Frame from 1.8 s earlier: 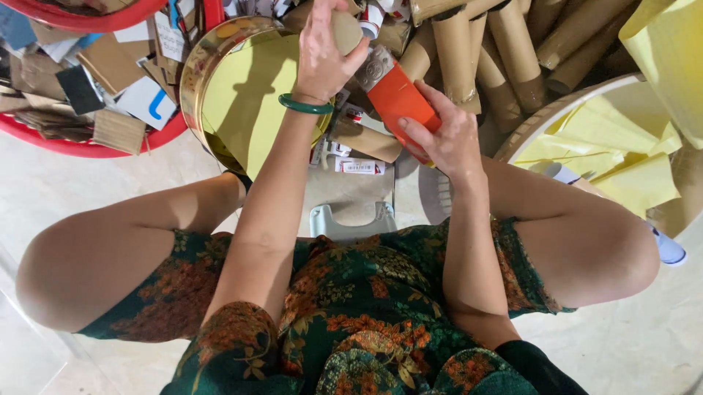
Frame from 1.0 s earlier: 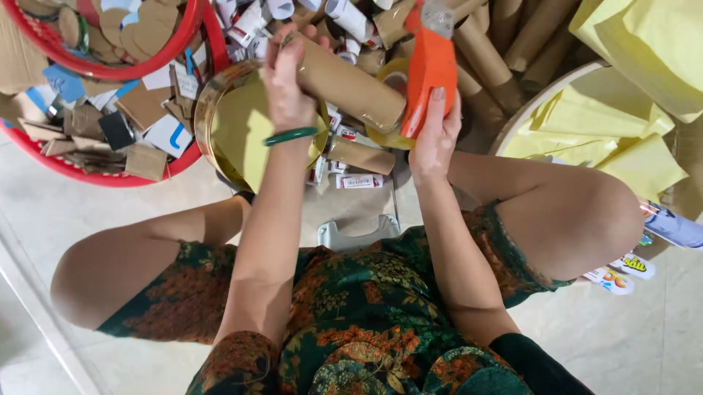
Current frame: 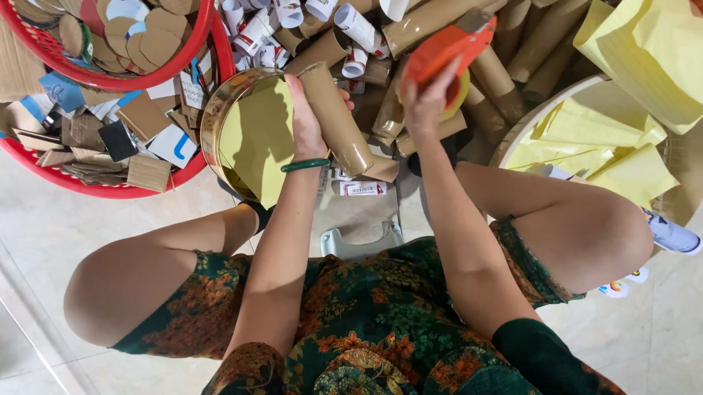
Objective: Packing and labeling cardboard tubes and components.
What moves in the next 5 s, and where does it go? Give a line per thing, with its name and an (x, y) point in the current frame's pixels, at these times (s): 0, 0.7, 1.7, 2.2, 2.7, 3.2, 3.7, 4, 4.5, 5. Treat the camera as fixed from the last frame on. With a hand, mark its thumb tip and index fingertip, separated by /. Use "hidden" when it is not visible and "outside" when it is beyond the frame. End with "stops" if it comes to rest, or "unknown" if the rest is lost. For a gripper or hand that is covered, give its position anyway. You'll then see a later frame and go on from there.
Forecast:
orange tape dispenser: (448, 60) (434, 75) stops
taped brown cardboard tube: (335, 118) (329, 110) (298, 110) hidden hidden hidden hidden hidden hidden (317, 148)
white barcode shipping label: (395, 8) (395, 8) (390, 6) (324, 82) (337, 100) (371, 98) (375, 132) (378, 122) (376, 92) (319, 83)
left hand: (284, 78)/(333, 85) (299, 75)/(300, 59) (317, 123)/(274, 96) (343, 93)/(342, 80) (355, 98)/(354, 92) (362, 100)/(326, 72) (371, 116)/(371, 114) (363, 108)/(362, 111) (326, 93)/(328, 95) (271, 89)/(275, 91)
right hand: (418, 77)/(469, 54) (341, 159)/(349, 100) (384, 29)/(395, 12) (359, 103)/(351, 100) (376, 115)/(375, 116) (383, 115)/(382, 116) (378, 119)/(379, 122) (380, 119)/(381, 119) (392, 114)/(393, 113) (403, 113)/(402, 111)

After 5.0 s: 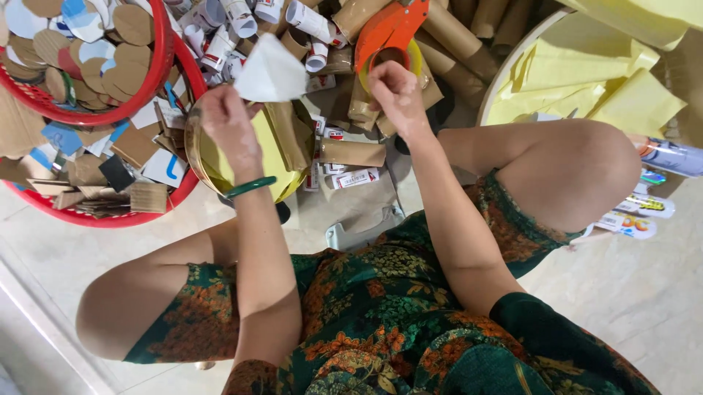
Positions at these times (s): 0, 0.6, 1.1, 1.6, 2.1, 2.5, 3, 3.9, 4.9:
taped brown cardboard tube: (288, 134) (288, 134) (288, 134) (288, 134) (288, 134) (280, 121) (274, 108) (327, 91) (326, 89)
white barcode shipping label: (270, 71) (337, 62) (329, 69) (322, 76) (315, 87) (368, 54) (330, 74) (351, 86) (349, 90)
white label backing paper: hidden hidden hidden hidden (265, 97) (314, 132) (317, 116) hidden hidden
left hand: (231, 89)/(236, 90) (318, 93)/(312, 75) (308, 98)/(310, 83) (293, 92)/(305, 77) (246, 87)/(245, 82) (302, 123)/(301, 112) (286, 127)/(251, 118) (306, 86)/(314, 66) (331, 101)/(312, 66)
right hand: (371, 82)/(371, 80) (322, 96)/(331, 83) (348, 74)/(339, 60) (342, 84)/(332, 68) (342, 89)/(349, 90) (391, 63)/(398, 67) (357, 78)/(368, 78) (373, 79)/(384, 78) (370, 82)/(387, 83)

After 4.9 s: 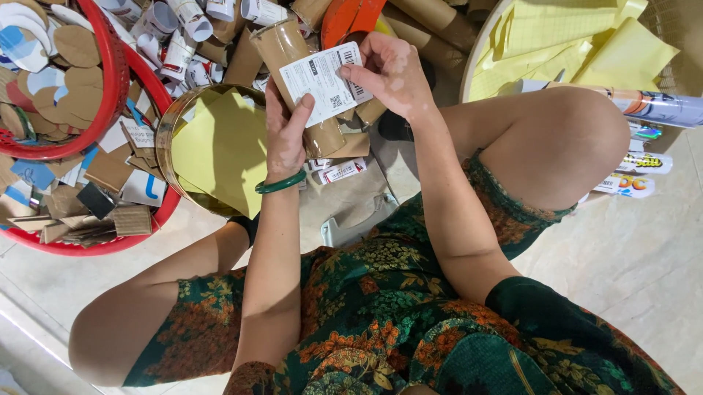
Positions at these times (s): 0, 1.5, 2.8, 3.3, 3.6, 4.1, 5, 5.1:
taped brown cardboard tube: (299, 88) (293, 96) (282, 102) (286, 102) (290, 114) (317, 96) (345, 109) (349, 110)
white barcode shipping label: (325, 83) (312, 96) (297, 118) (295, 117) (290, 128) (303, 111) hidden hidden
left hand: (309, 98)/(285, 65) (262, 92)/(276, 69) (246, 101)/(273, 80) (248, 107)/(267, 87) (249, 100)/(272, 98) (279, 92)/(314, 84) (334, 126)/(342, 105) (327, 132)/(352, 113)
right hand: (345, 72)/(363, 70) (329, 84)/(349, 77) (298, 120)/(308, 90) (290, 125)/(309, 93) (290, 124)/(316, 102) (298, 97)/(311, 47) (336, 69)/(345, 2) (340, 75)/outside

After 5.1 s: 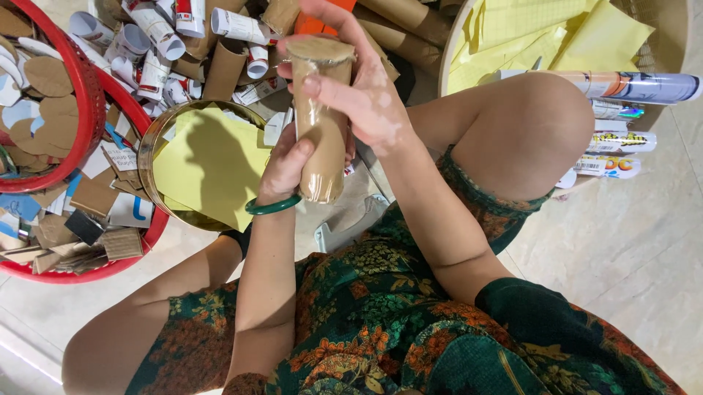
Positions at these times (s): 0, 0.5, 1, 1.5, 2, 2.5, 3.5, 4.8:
taped brown cardboard tube: (322, 118) (293, 125) (279, 120) (305, 140) (304, 131) (307, 116) (310, 127) (310, 152)
left hand: (307, 141)/(333, 120) (300, 208)/(287, 112) (305, 134)/(247, 93) (317, 201)/(314, 137) (325, 164)/(291, 101) (331, 131)/(280, 102) (330, 155)/(280, 107) (326, 188)/(303, 118)
right hand: (308, 86)/(311, 9) (274, 175)/(281, 72) (244, 163)/(267, 71) (298, 168)/(277, 116) (274, 147)/(274, 111) (270, 143)/(279, 69) (288, 143)/(286, 84) (282, 166)/(280, 132)

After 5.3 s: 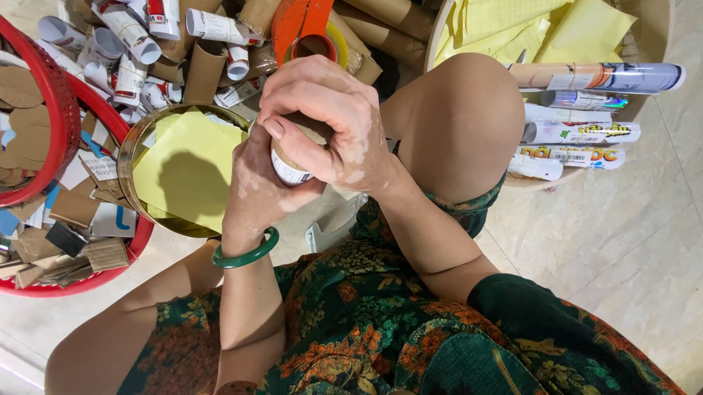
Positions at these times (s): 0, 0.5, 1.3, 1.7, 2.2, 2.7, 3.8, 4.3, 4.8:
taped brown cardboard tube: (297, 143) (297, 143) (379, 92) (345, 69) (115, 187) (140, 124) (75, 368) stops
white barcode shipping label: (289, 170) (289, 170) (356, 111) (338, 89) (119, 184) (149, 122) hidden (70, 376) (70, 376)
rolled red and white flag stickers: (164, 18) (164, 18) (164, 18) (164, 18) (164, 18) (164, 18) (178, 114) (191, 118) (191, 134)
left hand: (323, 170)/(288, 115) (323, 170)/(287, 115) (341, 158)/(293, 96) (318, 160)/(291, 102) (125, 196)/(124, 183) (149, 184)/(149, 153) (182, 112)/(203, 91) (198, 111)/(213, 106) (184, 128)/(204, 117)
right hand: (273, 123)/(273, 113) (272, 124)/(271, 114) (350, 56)/(344, 54) (302, 10)/(297, 4) (282, 42)/(279, 35) (246, 62)/(240, 58) (225, 116)/(190, 107) (207, 123)/(202, 115) (237, 61)/(236, 57)

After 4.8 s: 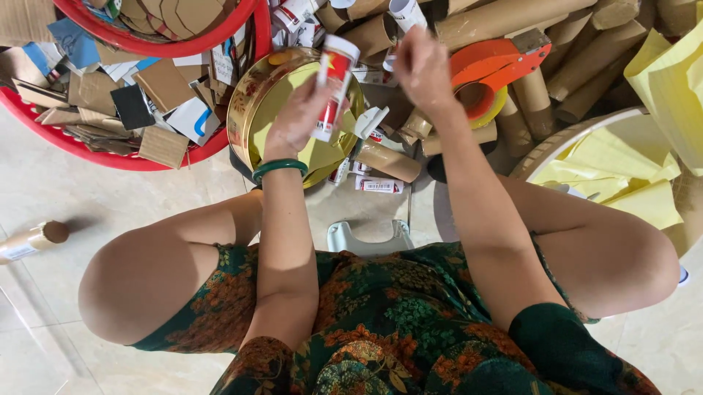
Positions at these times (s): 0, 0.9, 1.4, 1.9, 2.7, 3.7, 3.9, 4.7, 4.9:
rolled red and white flag stickers: (333, 88) (326, 70) (259, 67) (280, 75) (348, 51) (381, 67) (380, 60) (389, 52) hidden
small white printed paper slip: hidden (330, 67) (335, 101) hidden hidden hidden hidden hidden hidden
yellow paper sheet: (302, 126) (302, 126) (302, 126) (313, 119) (384, 104) (357, 105) (343, 100) (411, 107) (394, 103)
left hand: (334, 79)/(341, 77) (337, 77)/(321, 55) (286, 68)/(270, 47) (302, 75)/(285, 59) (363, 71)/(339, 38) (369, 71)/(367, 56) (367, 76)/(365, 54) (353, 66)/(371, 42) (343, 72)/(366, 51)
right hand: (399, 53)/(403, 51) (350, 89)/(352, 81) (354, 101)/(354, 98) (324, 92)/(339, 63) (440, 70)/(432, 68) (414, 67)/(393, 48) (392, 78)/(399, 40) (380, 94)/(388, 60) (378, 87)/(389, 52)

